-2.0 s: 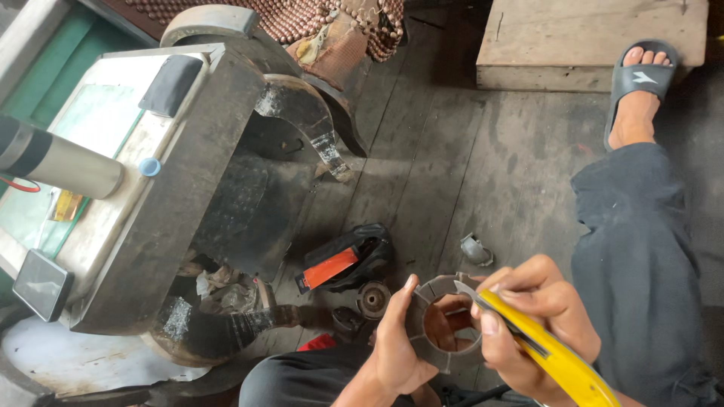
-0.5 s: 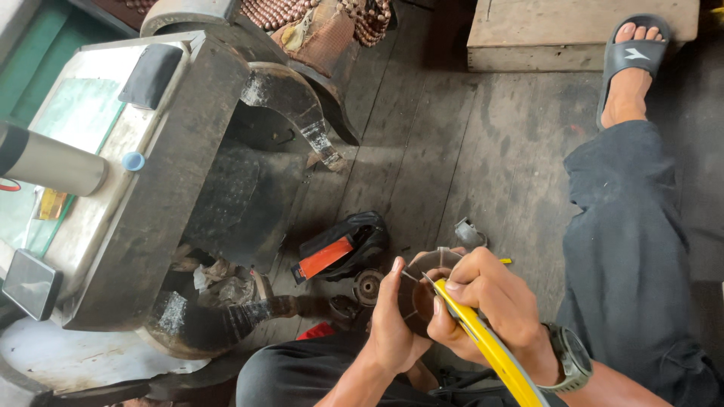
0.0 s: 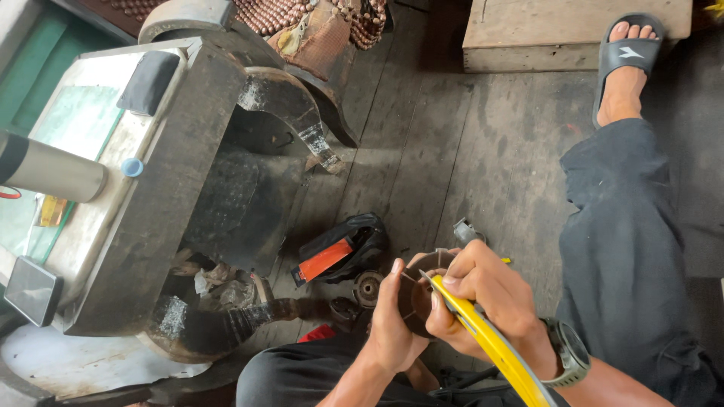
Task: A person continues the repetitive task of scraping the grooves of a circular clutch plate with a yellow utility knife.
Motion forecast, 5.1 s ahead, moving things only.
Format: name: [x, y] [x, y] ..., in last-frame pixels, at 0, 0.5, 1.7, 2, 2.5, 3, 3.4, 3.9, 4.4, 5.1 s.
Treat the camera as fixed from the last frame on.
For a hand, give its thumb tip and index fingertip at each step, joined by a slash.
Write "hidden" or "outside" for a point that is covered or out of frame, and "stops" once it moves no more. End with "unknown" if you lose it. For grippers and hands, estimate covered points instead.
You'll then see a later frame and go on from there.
circular grooved clutch plate: [439, 294] [439, 295] [438, 299] [442, 305] [444, 312] [441, 305] [433, 293] stops
yellow utility knife: [489, 339] [489, 339] [493, 343] [515, 332] [541, 320] [536, 314] [501, 333] [491, 335] [478, 335] [473, 322]
left hand: [399, 260]/[455, 256] [399, 260]/[451, 261] [400, 258]/[447, 267] [406, 263]/[443, 275] [401, 262]/[474, 297] [397, 262]/[473, 267] [384, 256]/[449, 245] [385, 259]/[444, 248] [387, 258]/[439, 246] [395, 257]/[443, 247]
right hand: [432, 296]/[454, 292] [433, 291]/[456, 292] [436, 296]/[455, 296] [447, 289]/[462, 282] [484, 286]/[494, 275] [471, 279]/[486, 266] [443, 290]/[457, 286] [434, 288]/[447, 286] [428, 289]/[442, 285] [428, 276]/[453, 280]

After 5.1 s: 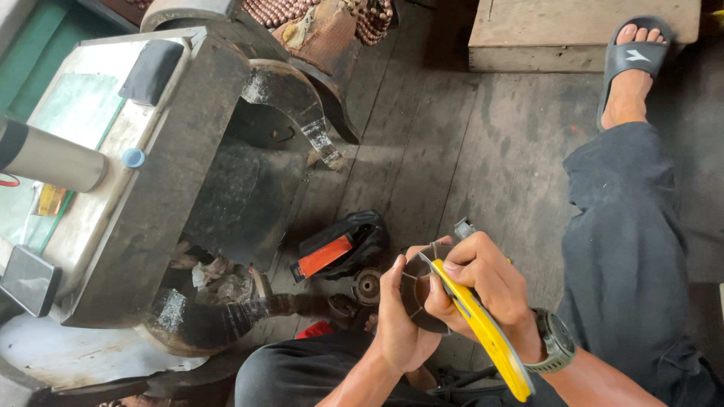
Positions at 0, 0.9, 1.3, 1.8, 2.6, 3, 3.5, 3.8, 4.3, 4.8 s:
circular grooved clutch plate: [439, 287] [437, 288] [441, 288] [439, 289] [434, 287] [417, 261] [399, 244] [401, 225] [421, 210] [427, 196]
yellow utility knife: [480, 323] [495, 333] [483, 323] [490, 331] [498, 324] [449, 343] [421, 323] [422, 296] [458, 247] [478, 213]
left hand: [399, 256]/[448, 247] [399, 254]/[448, 245] [403, 255]/[451, 246] [401, 256]/[449, 245] [395, 254]/[447, 241] [376, 240]/[425, 226] [354, 227]/[401, 208] [363, 210]/[406, 193] [384, 194]/[425, 168] [383, 177]/[430, 150]
right hand: [434, 276]/[459, 281] [439, 283]/[461, 289] [436, 275]/[459, 278] [438, 284]/[460, 285] [445, 276]/[461, 281] [430, 309]/[433, 308] [395, 289]/[408, 298] [392, 262]/[401, 267] [423, 226]/[419, 210] [422, 191]/[422, 178]

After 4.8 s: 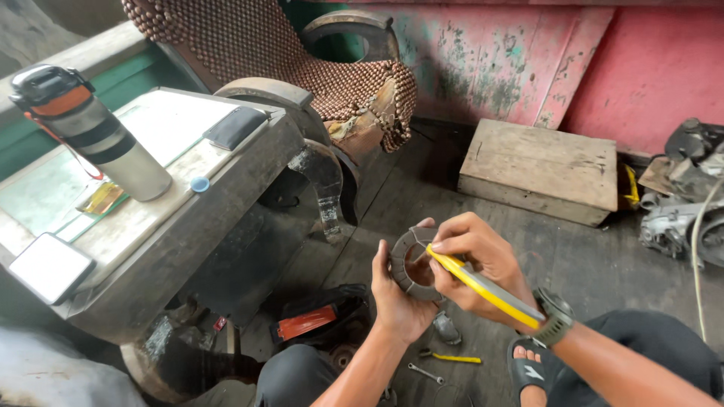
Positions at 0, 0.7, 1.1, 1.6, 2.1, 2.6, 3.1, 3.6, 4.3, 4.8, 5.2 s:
circular grooved clutch plate: [424, 263] [431, 269] [427, 272] [425, 272] [428, 275] [428, 276] [431, 280] [430, 278] [433, 281] [437, 283] [439, 285]
yellow utility knife: [483, 287] [489, 302] [480, 305] [474, 306] [471, 308] [475, 309] [472, 306] [477, 310] [490, 306] [505, 291] [509, 283]
left hand: [386, 241]/[430, 223] [388, 245]/[447, 221] [384, 246]/[445, 226] [385, 248]/[441, 227] [391, 251]/[445, 231] [392, 252]/[448, 233] [395, 254]/[452, 237] [397, 253]/[451, 235] [399, 253]/[455, 238] [404, 254]/[461, 244] [406, 255]/[459, 257]
right hand: [433, 261]/[436, 250] [433, 264]/[448, 266] [425, 268]/[438, 267] [421, 267]/[438, 274] [426, 260]/[445, 274] [426, 262]/[444, 272] [422, 259]/[441, 270] [430, 261]/[445, 274] [437, 254]/[454, 277] [438, 263]/[464, 273] [440, 261]/[466, 272]

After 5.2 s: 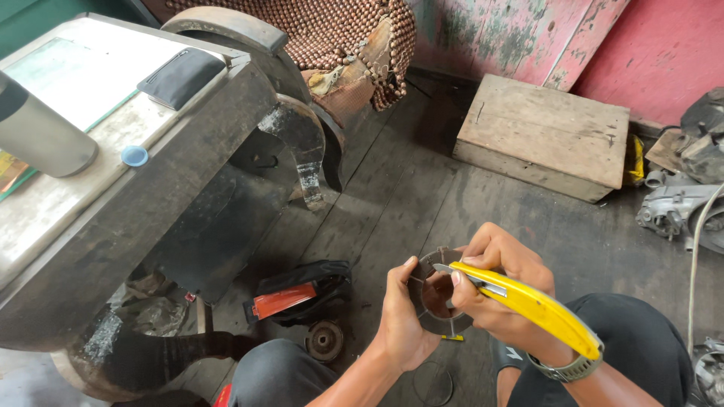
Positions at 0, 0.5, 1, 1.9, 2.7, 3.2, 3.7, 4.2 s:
yellow utility knife: [526, 300] [527, 299] [522, 295] [518, 300] [515, 308] [511, 319] [491, 326] [496, 327]
right hand: [455, 269]/[481, 283] [459, 269]/[479, 279] [453, 266]/[471, 271] [450, 266]/[471, 272] [450, 272]/[474, 283] [448, 273]/[475, 291] [440, 270]/[459, 287] [446, 272]/[463, 289]

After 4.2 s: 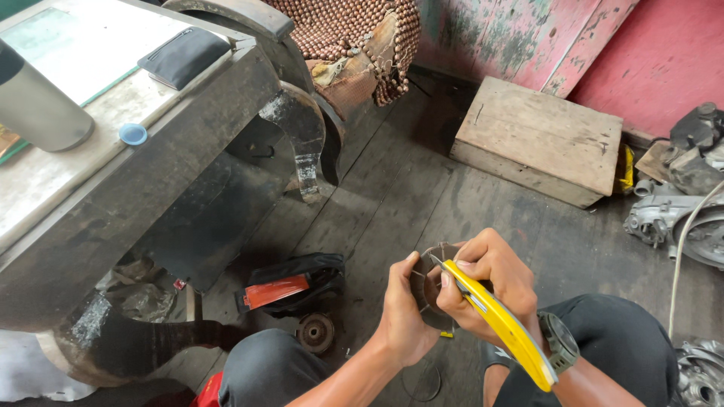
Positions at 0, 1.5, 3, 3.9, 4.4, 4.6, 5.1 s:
yellow utility knife: [499, 319] [518, 321] [516, 314] [521, 320] [518, 315] [518, 328] [518, 326]
left hand: [419, 254]/[473, 249] [421, 257]/[475, 262] stops
right hand: [451, 264]/[467, 281] [457, 268]/[479, 286] [457, 264]/[477, 278] [459, 268]/[484, 285] [458, 266]/[478, 278] [458, 273]/[482, 287] [459, 275]/[480, 284]

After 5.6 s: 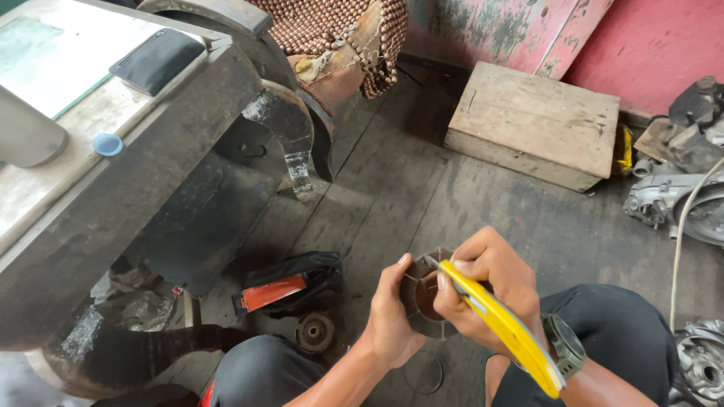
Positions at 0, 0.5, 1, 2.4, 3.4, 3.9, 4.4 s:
yellow utility knife: [502, 322] [500, 328] [500, 328] [471, 341] [483, 339] [533, 331] [520, 311]
right hand: [441, 270]/[463, 283] [441, 275]/[466, 286] [442, 273]/[467, 283] [429, 295]/[448, 293] [437, 287]/[461, 293] [475, 285]/[492, 283] [464, 276]/[482, 278]

